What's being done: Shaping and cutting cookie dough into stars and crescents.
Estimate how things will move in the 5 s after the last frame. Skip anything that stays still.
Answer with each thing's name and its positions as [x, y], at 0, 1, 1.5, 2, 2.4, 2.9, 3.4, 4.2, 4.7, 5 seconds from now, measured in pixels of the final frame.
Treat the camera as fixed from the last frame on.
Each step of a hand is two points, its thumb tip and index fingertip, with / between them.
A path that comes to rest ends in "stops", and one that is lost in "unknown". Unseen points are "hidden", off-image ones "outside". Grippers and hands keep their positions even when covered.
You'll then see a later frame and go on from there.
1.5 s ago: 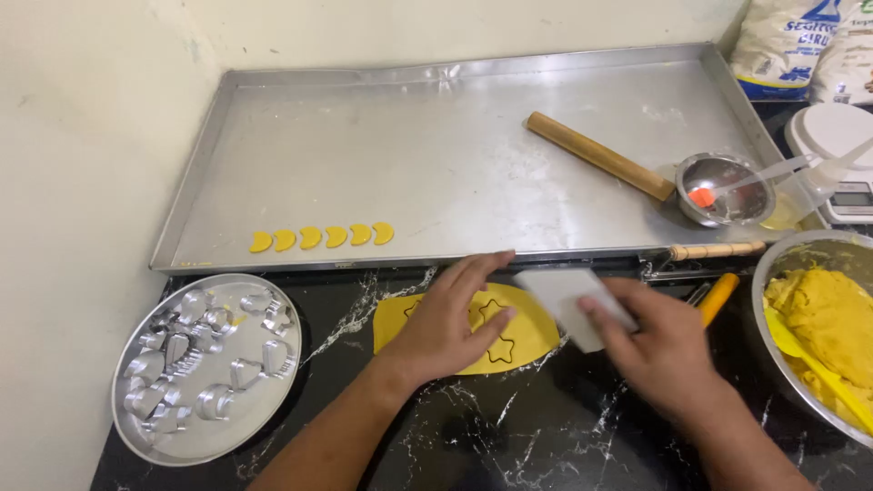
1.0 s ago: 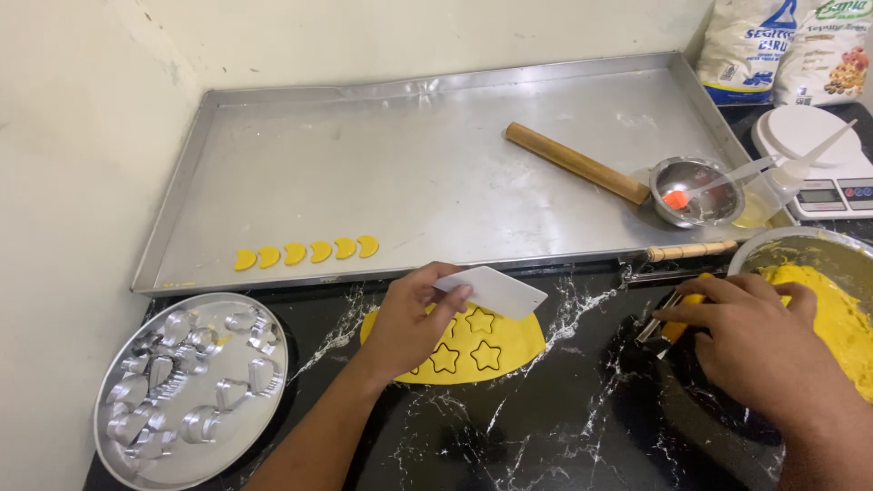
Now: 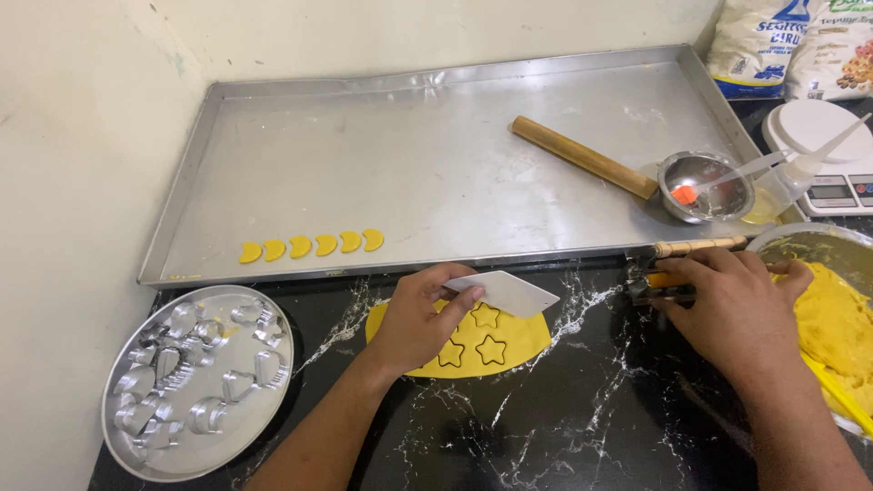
white plastic dough scraper: [503, 292] [572, 330] [584, 329] [576, 338] [555, 340] [561, 327] [553, 315] [546, 305] [540, 312] [540, 312]
yellow dough piece with star cutouts: [465, 340] [465, 340] [465, 340] [465, 340] [458, 349] [421, 341] [382, 327] [328, 301] [411, 244] [521, 280]
left hand: [481, 293]/[483, 285] [498, 307]/[538, 285] [518, 304]/[534, 299] [522, 335]/[528, 326] [507, 312]/[519, 312] [430, 312]/[440, 300] [363, 287]/[362, 274] [328, 223]/[334, 217] [439, 111]/[447, 84] [535, 252]/[544, 239]
right hand: [663, 307]/[670, 273] [562, 321]/[580, 324] [572, 318]/[585, 325] [566, 326]/[586, 329] [547, 328]/[555, 335] [554, 315]/[565, 324] [551, 308]/[577, 294] [566, 296]/[588, 274] [499, 317]/[438, 277] [588, 236]/[508, 242]

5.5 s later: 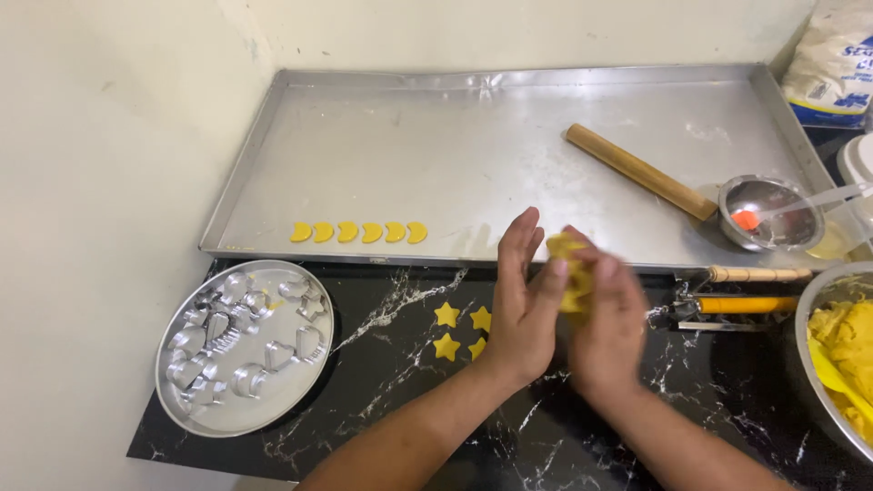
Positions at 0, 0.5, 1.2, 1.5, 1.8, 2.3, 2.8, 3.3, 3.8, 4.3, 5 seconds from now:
yellow dough piece with star cutouts: [572, 273] [543, 294] [384, 258] [434, 266] [555, 275] hidden hidden hidden [349, 287] stops
small steel bowl: [769, 214] [769, 214] [769, 214] [769, 214] [769, 214] [769, 214] [769, 214] [769, 214] [769, 214] [769, 214] [761, 197]
left hand: [560, 264]/[537, 213] [546, 270]/[574, 282] [388, 202]/[395, 243] [429, 220]/[440, 222] [571, 266]/[583, 227] [622, 362]/[574, 239] [564, 286]/[537, 292] [375, 277]/[392, 236] [430, 262]/[412, 236] [468, 266]/[464, 259] [468, 266]/[462, 261]
right hand: [619, 263]/[573, 250] [585, 308]/[574, 210] [671, 241]/[669, 200] [567, 268]/[553, 241] [598, 266]/[550, 236] [584, 262]/[554, 249] [639, 253]/[571, 227] [580, 271]/[588, 257] [575, 303]/[594, 273] [603, 269]/[619, 263] [749, 234]/[758, 230]

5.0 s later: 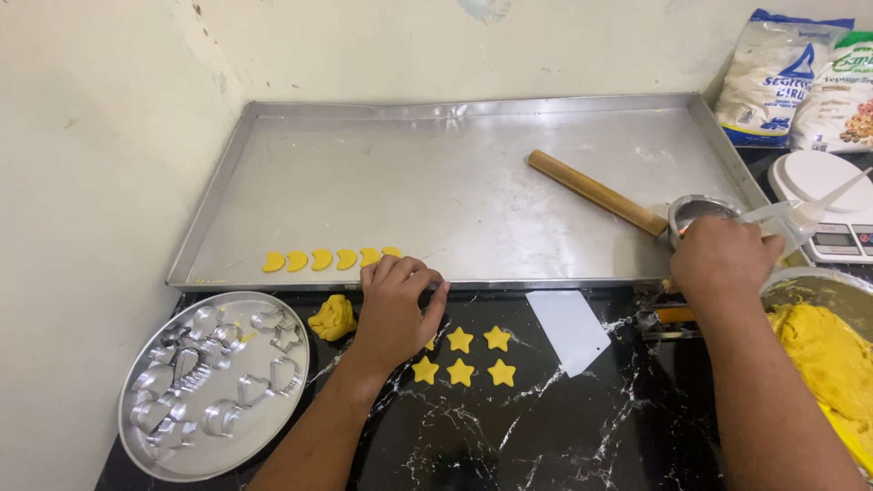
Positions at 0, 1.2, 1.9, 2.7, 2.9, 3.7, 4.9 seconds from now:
small steel bowl: [705, 218] [499, 267] [503, 281] [471, 233] [467, 223] [481, 226] [494, 225]
pastry brush with orange head: [758, 214] [758, 214] [495, 250] [417, 220] [395, 202] [305, 224] [368, 194]
left hand: [444, 290]/[438, 285] [461, 257]/[474, 247] [514, 233]/[503, 229] [416, 199]/[413, 200] [387, 186]/[386, 188] [296, 202]/[290, 206] [381, 196]/[378, 199]
right hand: [699, 252]/[706, 247] [547, 267]/[550, 235] [537, 288]/[525, 252] [508, 241]/[490, 225] [501, 234]/[484, 225] [513, 237]/[504, 218] [523, 236]/[510, 218]

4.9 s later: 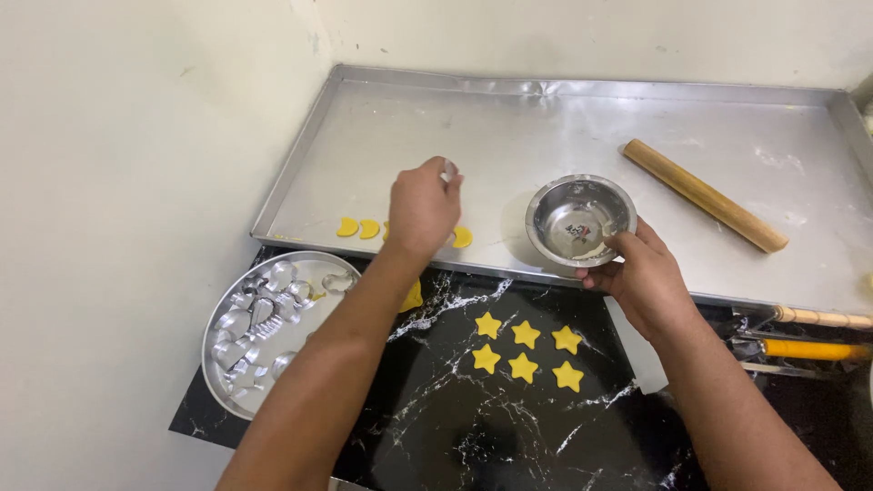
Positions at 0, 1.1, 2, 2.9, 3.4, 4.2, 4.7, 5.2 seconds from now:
white plastic dough scraper: [637, 348] [637, 348] [637, 348] [649, 352] [643, 369] stops
small steel bowl: [581, 221] [646, 239] [744, 253] [763, 260] stops
pastry brush with orange head: [447, 173] [730, 228] stops
left hand: [460, 178]/[456, 180] [568, 208]/[530, 187] [541, 297]/[535, 284] [548, 329]/[554, 317] [566, 345]/[562, 326] [569, 345]/[573, 338] [565, 346]/[571, 337] [565, 347]/[567, 333]
right hand: [613, 237]/[598, 215] [690, 242]/[689, 220] [755, 270]/[771, 252] [636, 347]/[672, 314] [633, 353]/[655, 331] [632, 346]/[654, 324] [628, 350]/[647, 328] [619, 346]/[633, 326]

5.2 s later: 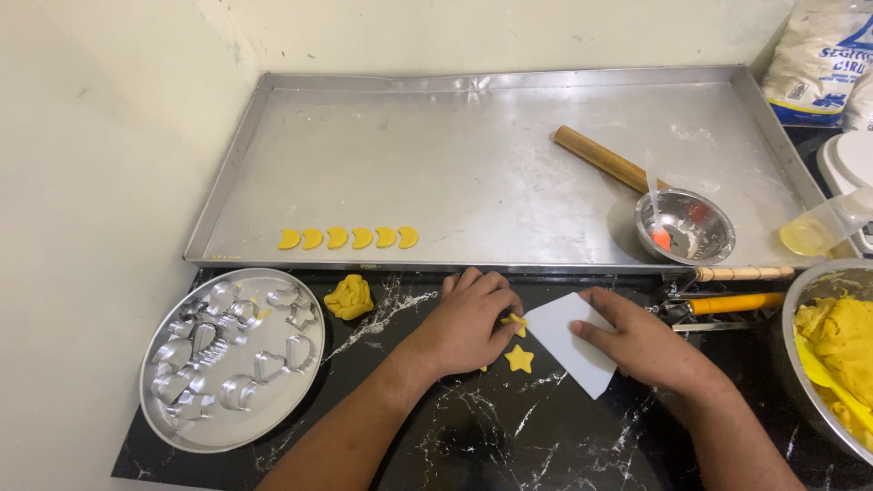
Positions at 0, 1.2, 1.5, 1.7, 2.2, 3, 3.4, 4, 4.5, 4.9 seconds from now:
white plastic dough scraper: [573, 341] [552, 310] [547, 306] [540, 299] [524, 298] [531, 274] [533, 276] stops
star-shaped dough cookie: [516, 325] [301, 209] [289, 212] [290, 214] [285, 213] [294, 216] stops
left hand: [514, 330]/[516, 316] [298, 204]/[301, 197] [288, 207]/[291, 200] [289, 207]/[292, 202] [284, 205]/[284, 199] [469, 301]/[462, 290] [485, 331]/[487, 311] [488, 333]/[488, 322] stops
right hand: [564, 322]/[577, 302] [557, 291]/[565, 281] [561, 291]/[567, 279] [554, 279]/[561, 271] [537, 278]/[543, 271] [545, 268]/[555, 255] [544, 275]/[561, 272] stops

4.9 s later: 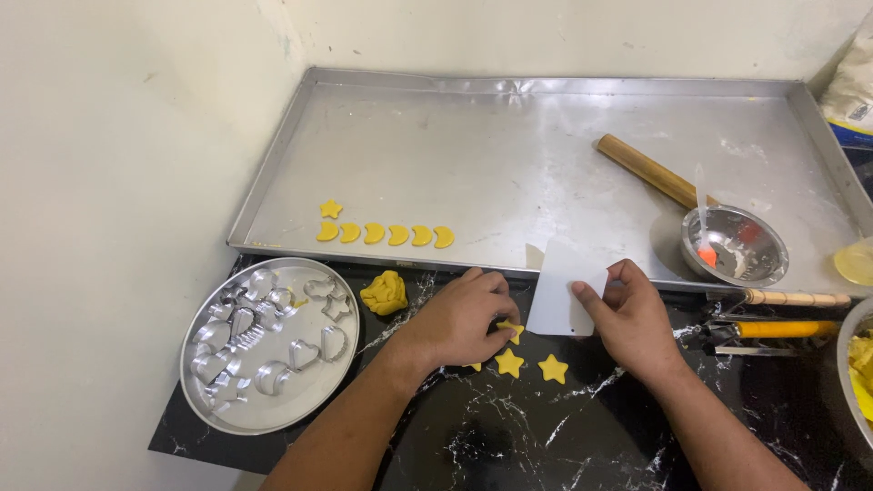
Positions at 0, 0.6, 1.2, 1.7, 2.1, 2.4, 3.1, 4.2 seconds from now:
white plastic dough scraper: [567, 291] [565, 288] [551, 293] [552, 290] [469, 218] [411, 195] [388, 185] [377, 188]
star-shaped dough cookie: [510, 330] [511, 332] [511, 333] [511, 331] [410, 221] [354, 206] stops
left hand: [510, 337]/[512, 327] [504, 332]/[509, 321] [507, 333]/[515, 314] [503, 329]/[507, 313] [398, 220]/[402, 211] [339, 197]/[344, 191] [328, 200]/[341, 187] [332, 205]/[336, 196]
right hand: [576, 285]/[592, 285] [575, 285]/[588, 283] [562, 288]/[573, 284] [565, 286]/[581, 278] [479, 199]/[483, 191] [410, 176]/[419, 160] [385, 168]/[393, 154] [375, 169]/[384, 160]

